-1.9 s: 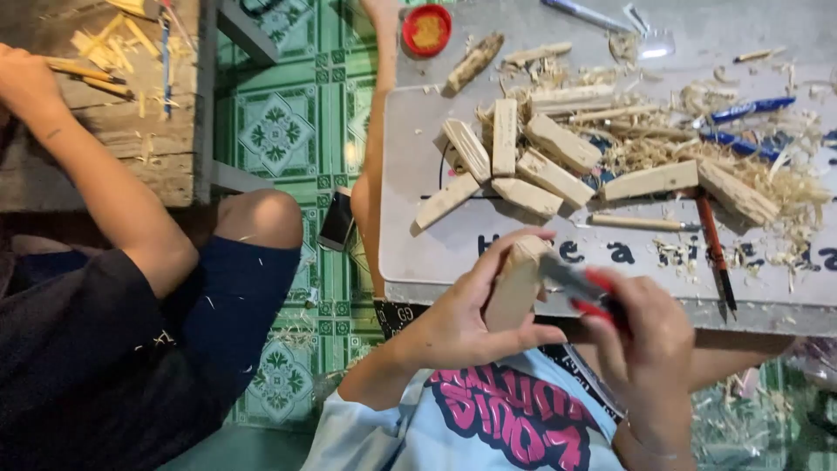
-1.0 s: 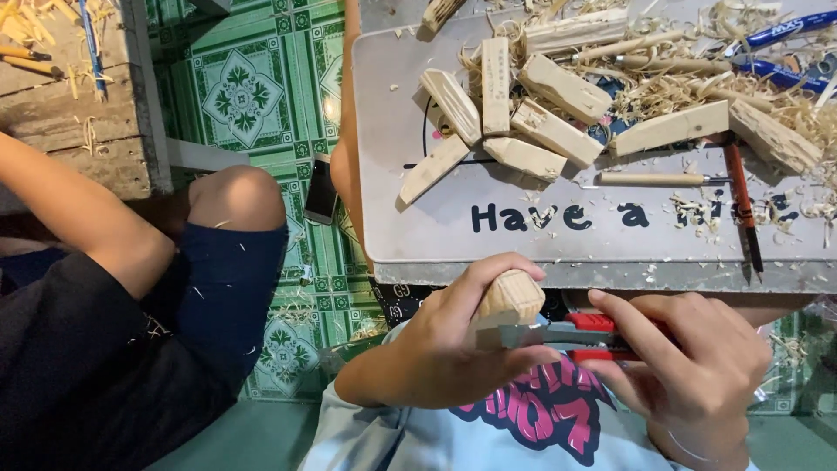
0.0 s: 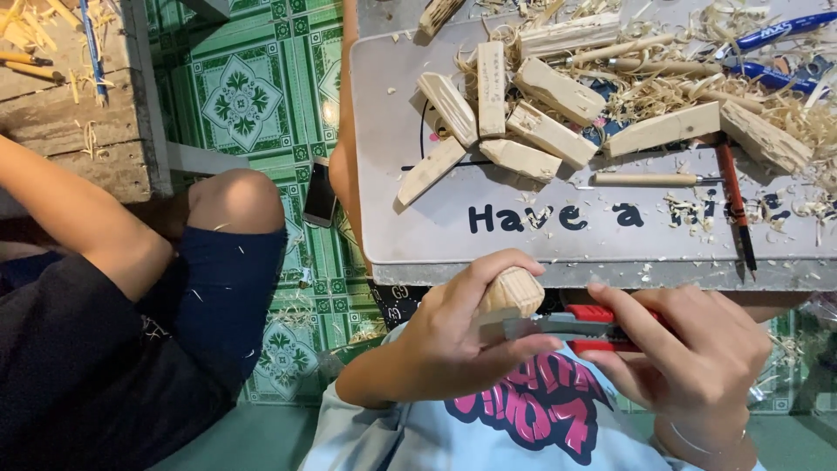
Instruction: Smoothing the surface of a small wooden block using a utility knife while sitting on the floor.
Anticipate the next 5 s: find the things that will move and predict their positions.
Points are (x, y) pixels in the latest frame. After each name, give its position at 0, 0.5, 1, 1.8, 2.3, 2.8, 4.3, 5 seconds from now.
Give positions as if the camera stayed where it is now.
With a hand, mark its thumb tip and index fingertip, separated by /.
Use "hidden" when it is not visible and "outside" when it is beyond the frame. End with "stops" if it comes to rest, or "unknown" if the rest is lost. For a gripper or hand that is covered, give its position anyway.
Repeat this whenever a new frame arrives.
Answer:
small pale wooden block: (507, 304) (510, 314) (511, 307) (519, 336) (516, 323) (515, 315) (515, 329) (521, 327)
red utility knife: (586, 328) (624, 338) (587, 334) (675, 308) (594, 346) (588, 337) (599, 334) (645, 344)
left hand: (549, 346)/(533, 264) (564, 398)/(534, 260) (557, 371)/(539, 261) (579, 425)/(537, 285) (572, 390)/(542, 272) (558, 352)/(533, 274) (560, 351)/(529, 293) (544, 352)/(549, 264)
right hand: (573, 336)/(597, 283) (611, 354)/(631, 289) (574, 343)/(597, 294) (660, 320)/(674, 271) (580, 362)/(605, 306) (569, 344)/(599, 296) (580, 350)/(609, 295) (624, 356)/(650, 293)

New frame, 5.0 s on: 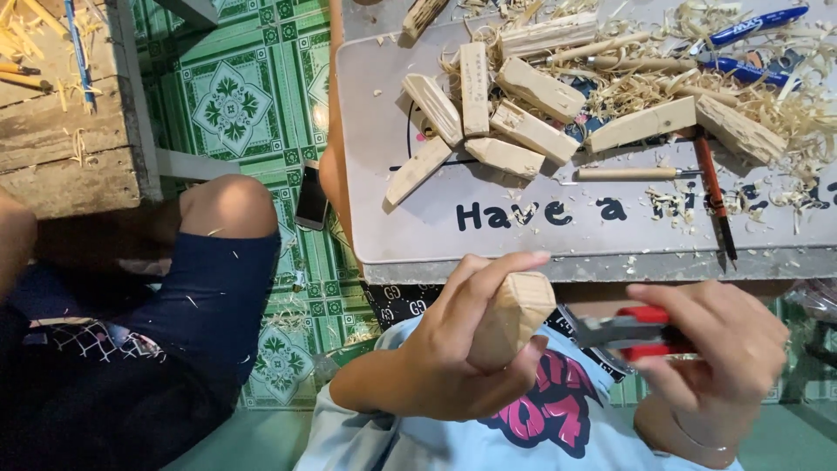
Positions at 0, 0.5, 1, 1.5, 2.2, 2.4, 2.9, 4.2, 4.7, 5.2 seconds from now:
red utility knife: (636, 334) (599, 337) (613, 330) (632, 344) (583, 347) (585, 344) (586, 344) (587, 350) (584, 344) (584, 352)
left hand: (535, 344)/(536, 257) (541, 362)/(523, 253) (535, 355)/(528, 253) (532, 360)/(525, 260) (518, 355)/(504, 241) (511, 356)/(506, 243) (514, 362)/(508, 248) (517, 366)/(512, 252) (509, 365)/(512, 254) (506, 371)/(505, 261)
right hand: (616, 347)/(640, 284) (583, 363)/(608, 293) (589, 360)/(616, 287) (623, 364)/(620, 290) (575, 368)/(584, 299) (574, 370)/(585, 298) (573, 369)/(583, 298) (573, 373)/(584, 303) stops

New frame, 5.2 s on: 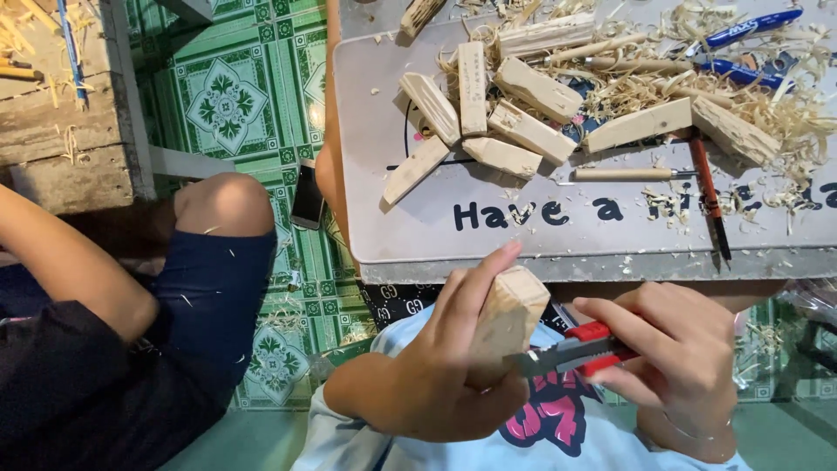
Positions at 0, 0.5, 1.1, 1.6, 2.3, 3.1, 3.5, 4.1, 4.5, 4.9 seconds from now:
small pale wooden block: (506, 326) (568, 359) (625, 404) (614, 392) (508, 316) (494, 313) (491, 311) (492, 307) (483, 302) (490, 309)
red utility knife: (586, 351) (626, 385) (668, 415) (684, 427) (633, 346) (569, 335) (572, 333) (567, 323) (607, 309) (562, 340)
left hand: (511, 369)/(511, 260) (563, 403)/(584, 285) (589, 434)/(661, 366) (601, 438)/(647, 365) (544, 404)/(534, 257) (535, 365)/(518, 269) (537, 380)/(517, 259) (530, 342)/(514, 268) (506, 331)/(495, 230) (503, 355)/(496, 247)
right hand: (571, 373)/(583, 304) (616, 403)/(629, 346) (758, 378)/(755, 356) (746, 367)/(741, 377) (614, 362)/(637, 294) (554, 359)/(588, 295) (552, 357)/(584, 291) (546, 339)/(585, 284) (571, 325)/(612, 271) (546, 361)/(578, 297)

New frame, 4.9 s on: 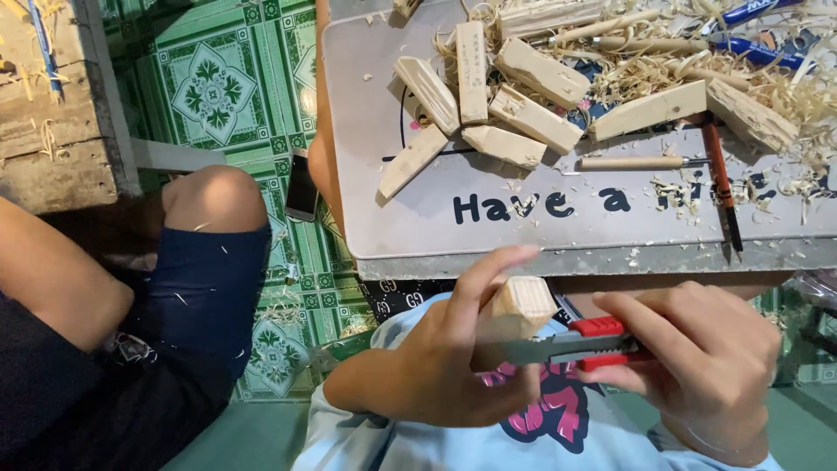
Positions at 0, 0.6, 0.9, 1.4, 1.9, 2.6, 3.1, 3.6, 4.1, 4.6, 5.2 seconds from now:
small pale wooden block: (515, 318) (517, 317) (543, 344) (522, 319) (528, 326) (527, 324) (508, 344) (511, 328) (519, 321) (522, 320) (524, 315)
red utility knife: (588, 344) (588, 337) (646, 304) (587, 345) (595, 344) (592, 340) (680, 305) (588, 348) (627, 346) (595, 340) (587, 336)
left hand: (529, 367)/(523, 250) (566, 370)/(536, 273) (582, 426)/(545, 311) (581, 388)/(541, 264) (581, 382)/(551, 283) (575, 374)/(549, 283) (567, 427)/(528, 299) (571, 391)/(531, 283) (578, 403)/(539, 271) (576, 376)/(542, 275) (566, 368)/(541, 276)
right hand: (571, 367)/(606, 298) (572, 346)/(609, 293) (612, 328)/(656, 259) (577, 358)/(609, 303) (578, 358)/(612, 299) (570, 343)/(614, 294) (648, 324)/(687, 265) (573, 357)/(612, 303) (596, 364)/(632, 294) (575, 353)/(613, 295) (565, 346)/(608, 295)

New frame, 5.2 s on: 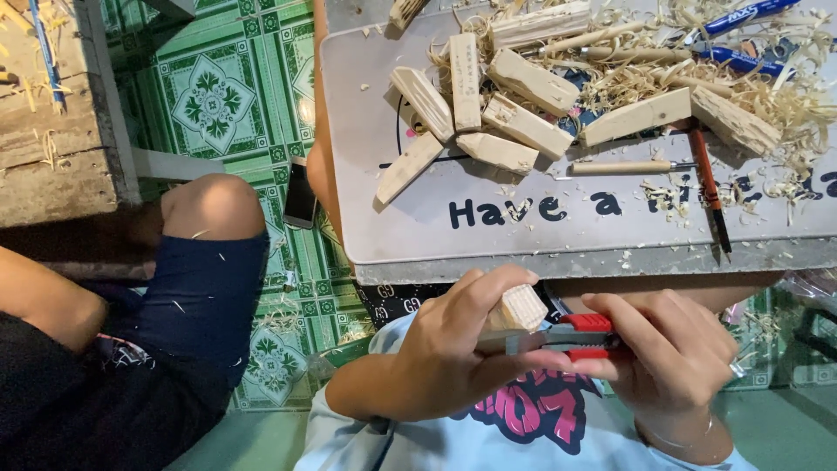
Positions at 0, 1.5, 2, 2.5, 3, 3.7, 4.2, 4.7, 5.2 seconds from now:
small pale wooden block: (513, 317) (504, 330) (502, 341) (506, 338) (511, 334) (511, 337) (511, 333) (519, 331) (520, 332)
red utility knife: (577, 338) (602, 341) (596, 351) (605, 360) (599, 346) (596, 352) (626, 352) (596, 353) (596, 352)
left hand: (555, 367)/(529, 278) (541, 392)/(528, 275) (540, 391)/(524, 310) (557, 408)/(532, 340) (556, 383)/(533, 290) (557, 391)/(527, 298) (568, 401)/(534, 294) (563, 382)/(529, 285) (562, 381)/(530, 285)
right hand: (555, 347)/(596, 297) (575, 364)/(622, 307) (574, 360)/(634, 317) (582, 397)/(632, 323) (574, 368)/(631, 311) (568, 367)/(627, 311) (593, 365)/(651, 309) (568, 359)/(629, 314) (558, 357)/(625, 315)

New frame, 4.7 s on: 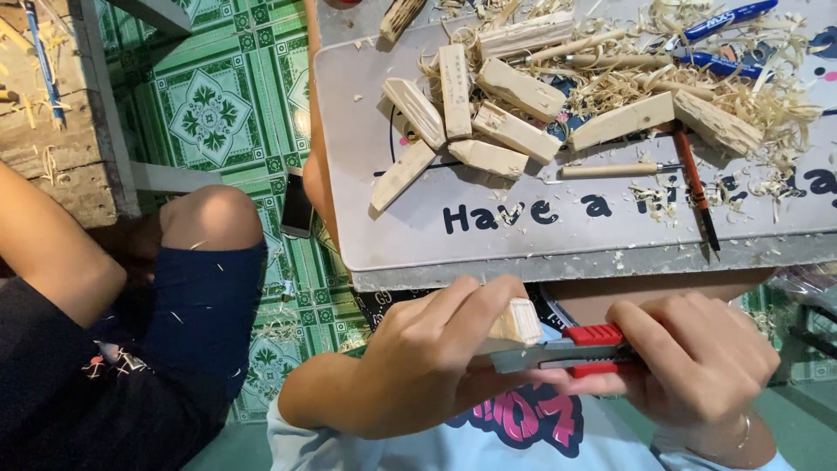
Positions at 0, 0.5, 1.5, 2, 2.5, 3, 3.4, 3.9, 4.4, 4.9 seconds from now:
small pale wooden block: (506, 330) (507, 331) (502, 326) (500, 324) (499, 317) (485, 330) (481, 330) (484, 336) (477, 321) (476, 322)
red utility knife: (585, 352) (585, 351) (583, 344) (581, 344) (571, 329) (573, 328) (572, 332) (568, 348) (551, 334) (549, 332)
left hand: (549, 378)/(516, 285) (548, 377)/(516, 284) (559, 380)/(509, 282) (557, 381)/(507, 276) (539, 365)/(511, 272) (535, 378)/(497, 280) (535, 378)/(490, 281) (543, 390)/(490, 288) (542, 384)/(489, 270) (534, 379)/(483, 270)
right hand: (558, 358)/(616, 312) (548, 357)/(612, 313) (553, 357)/(614, 307) (552, 361)/(608, 309) (537, 347)/(597, 294) (537, 348)/(587, 302) (535, 358)/(578, 304) (522, 371)/(573, 316) (516, 360)/(562, 302) (516, 352)/(561, 300)

